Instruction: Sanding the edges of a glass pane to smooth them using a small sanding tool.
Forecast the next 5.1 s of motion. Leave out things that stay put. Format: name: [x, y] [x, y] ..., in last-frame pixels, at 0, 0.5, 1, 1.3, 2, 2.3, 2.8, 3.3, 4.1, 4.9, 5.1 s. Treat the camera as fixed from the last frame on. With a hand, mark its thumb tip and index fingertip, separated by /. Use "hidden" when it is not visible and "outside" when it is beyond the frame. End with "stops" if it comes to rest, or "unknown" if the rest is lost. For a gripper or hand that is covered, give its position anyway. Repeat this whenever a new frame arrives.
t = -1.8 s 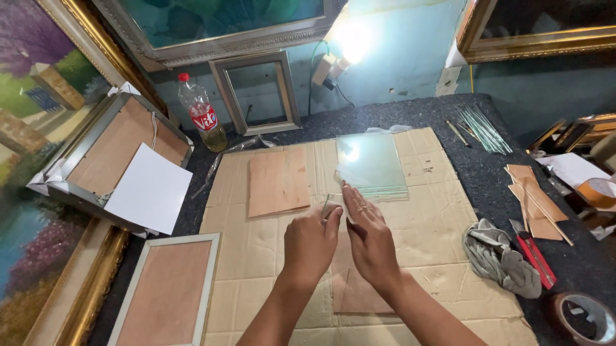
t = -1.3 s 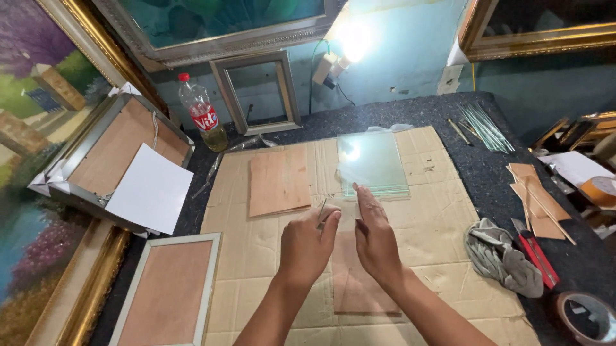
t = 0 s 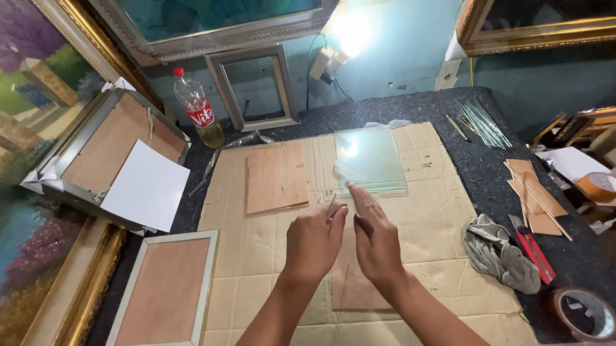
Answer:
clear glass pane: [354, 245] [352, 250] [355, 247] [360, 247] [356, 242] [356, 242] [357, 245] [319, 273] [322, 289] [351, 264] [349, 260]
folded piece of sandpaper: [355, 211] [339, 215] [373, 212] [374, 212] [365, 211] [352, 214] [346, 219] [417, 225] [418, 274] [400, 221] [336, 225]
left hand: [342, 209]/[339, 221] [331, 218]/[335, 225] [343, 215]/[339, 216] [351, 213]/[346, 219] [342, 212]/[341, 215] [341, 213]/[341, 220] [336, 220]/[337, 221] [291, 246]/[294, 231] [340, 260]/[345, 262] [341, 220]/[347, 211] [333, 234]/[340, 214]
right hand: [359, 215]/[351, 187] [342, 220]/[333, 192] [375, 215]/[368, 187] [374, 220]/[374, 188] [365, 212]/[359, 185] [361, 225]/[351, 189] [346, 221]/[342, 192] [417, 235]/[407, 226] [424, 282]/[409, 268] [398, 225]/[386, 203] [338, 232]/[325, 199]

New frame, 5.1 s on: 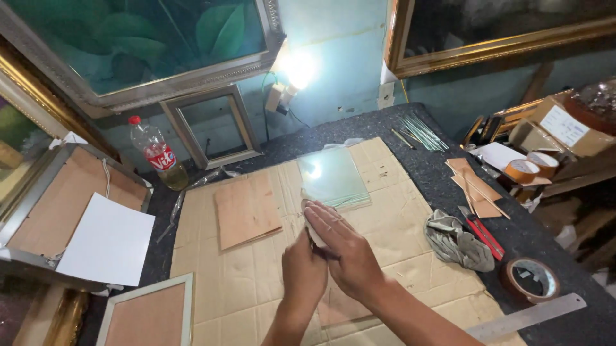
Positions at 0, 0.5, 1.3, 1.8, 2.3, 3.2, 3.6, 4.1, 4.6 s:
folded piece of sandpaper: [317, 235] [334, 241] [321, 240] [325, 238] [343, 221] [344, 223] [339, 228] [346, 220] [319, 241]
left hand: [317, 245]/[323, 228] [327, 243]/[332, 229] [315, 236]/[325, 230] [313, 230]/[321, 220] [308, 232]/[317, 219] stops
right hand: [319, 242]/[306, 212] [344, 245]/[330, 220] [336, 248]/[315, 216] [337, 247]/[320, 213] [347, 227]/[341, 197] [344, 229]/[338, 198] [348, 234]/[334, 200] [353, 225]/[347, 196] [328, 247]/[311, 216]

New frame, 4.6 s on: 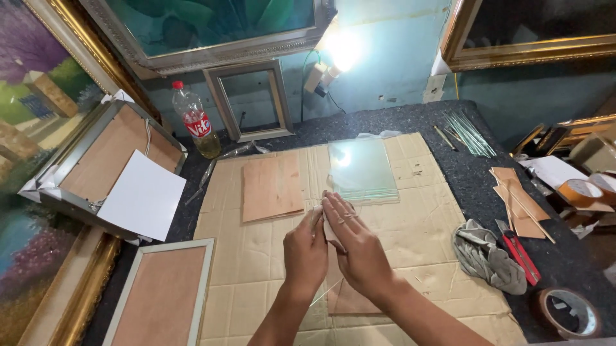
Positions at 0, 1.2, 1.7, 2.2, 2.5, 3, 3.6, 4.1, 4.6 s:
folded piece of sandpaper: [331, 229] [338, 220] [324, 231] [335, 216] [350, 211] [349, 216] [339, 216] [343, 210] [327, 224]
left hand: [320, 219]/[328, 207] [325, 214]/[330, 201] [327, 223]/[331, 215] [321, 215]/[329, 202] [326, 216]/[332, 204] [326, 218]/[334, 205] [332, 216]/[337, 206] [335, 213]/[336, 200] [330, 224]/[331, 212]
right hand: [340, 234]/[324, 202] [351, 230]/[332, 198] [331, 233]/[313, 207] [340, 220]/[335, 185] [354, 215]/[351, 183] [345, 221]/[349, 186] [344, 228]/[334, 194] [349, 218]/[335, 186] [328, 235]/[316, 199]

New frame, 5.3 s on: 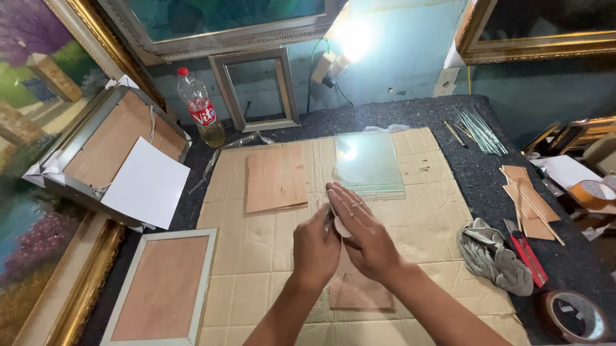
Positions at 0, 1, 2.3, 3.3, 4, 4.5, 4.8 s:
folded piece of sandpaper: [339, 221] [358, 209] [364, 204] [355, 208] [350, 213] [359, 202] [360, 203]
left hand: [336, 218]/[340, 208] [337, 213]/[342, 208] [351, 218]/[347, 208] [338, 210]/[333, 202] [336, 212]/[331, 203] stops
right hand: [334, 228]/[328, 193] [357, 215]/[360, 179] [364, 210]/[361, 179] [356, 211]/[350, 178] [347, 218]/[349, 180] [358, 210]/[365, 179] [358, 209]/[361, 180]

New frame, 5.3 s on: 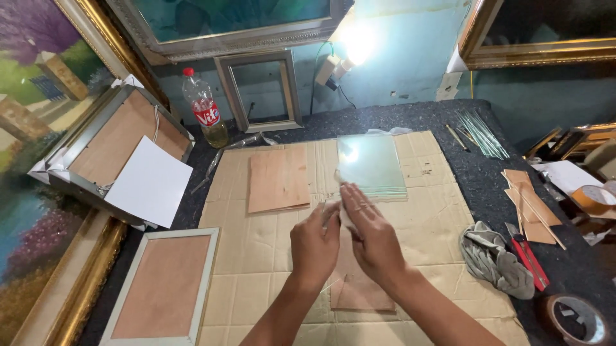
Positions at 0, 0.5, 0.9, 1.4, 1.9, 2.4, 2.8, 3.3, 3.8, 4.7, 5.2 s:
folded piece of sandpaper: [346, 215] [337, 221] [339, 216] [342, 210] [364, 197] [341, 211] [352, 206] [340, 223] [343, 223] [332, 212] [333, 220]
left hand: [338, 213]/[337, 205] [341, 218]/[338, 209] [346, 218]/[342, 210] [350, 223]/[349, 223] [339, 203]/[341, 194] [332, 211]/[331, 203] [339, 210]/[338, 205] [340, 223]/[337, 204] [328, 206]/[338, 214] [315, 204]/[325, 197] [321, 210]/[326, 199]
right hand: [347, 225]/[340, 190] [332, 224]/[327, 191] [335, 220]/[329, 186] [342, 215]/[331, 181] [365, 204]/[366, 174] [340, 216]/[335, 181] [357, 212]/[345, 182] [337, 226]/[335, 186] [339, 233]/[337, 193] [329, 218]/[327, 183] [330, 225]/[325, 189]

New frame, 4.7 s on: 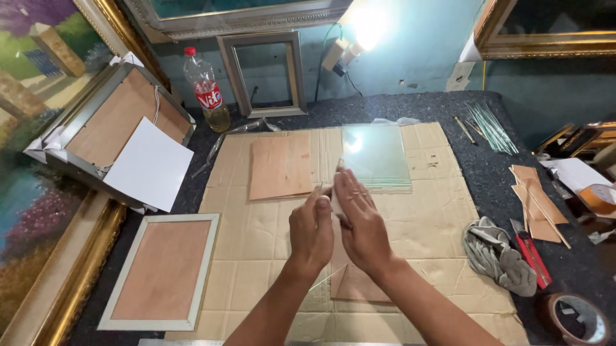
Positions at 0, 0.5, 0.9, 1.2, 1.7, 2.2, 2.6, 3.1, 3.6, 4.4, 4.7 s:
clear glass pane: [339, 243] [340, 243] [341, 242] [343, 241] [343, 246] [345, 244] [346, 245] [348, 245] stops
folded piece of sandpaper: [338, 205] [338, 213] [341, 211] [348, 200] [365, 191] [361, 194] [361, 194] [357, 197] [349, 216] [347, 213] [351, 208]
left hand: [322, 197]/[331, 189] [328, 203]/[332, 191] [332, 196]/[335, 188] [334, 190]/[339, 189] [337, 199]/[342, 192] [340, 195]/[343, 189] [342, 195]/[343, 193] [342, 197]/[345, 193] [356, 217]/[349, 197] [349, 202]/[349, 195] [347, 203]/[347, 194]
right hand: [335, 211]/[334, 174] [335, 218]/[332, 181] [342, 216]/[341, 172] [348, 209]/[353, 170] [364, 202]/[371, 168] [363, 199]/[359, 169] [364, 197]/[357, 170] [360, 204]/[354, 172] [351, 225]/[343, 177] [345, 225]/[340, 180] [350, 218]/[348, 175]

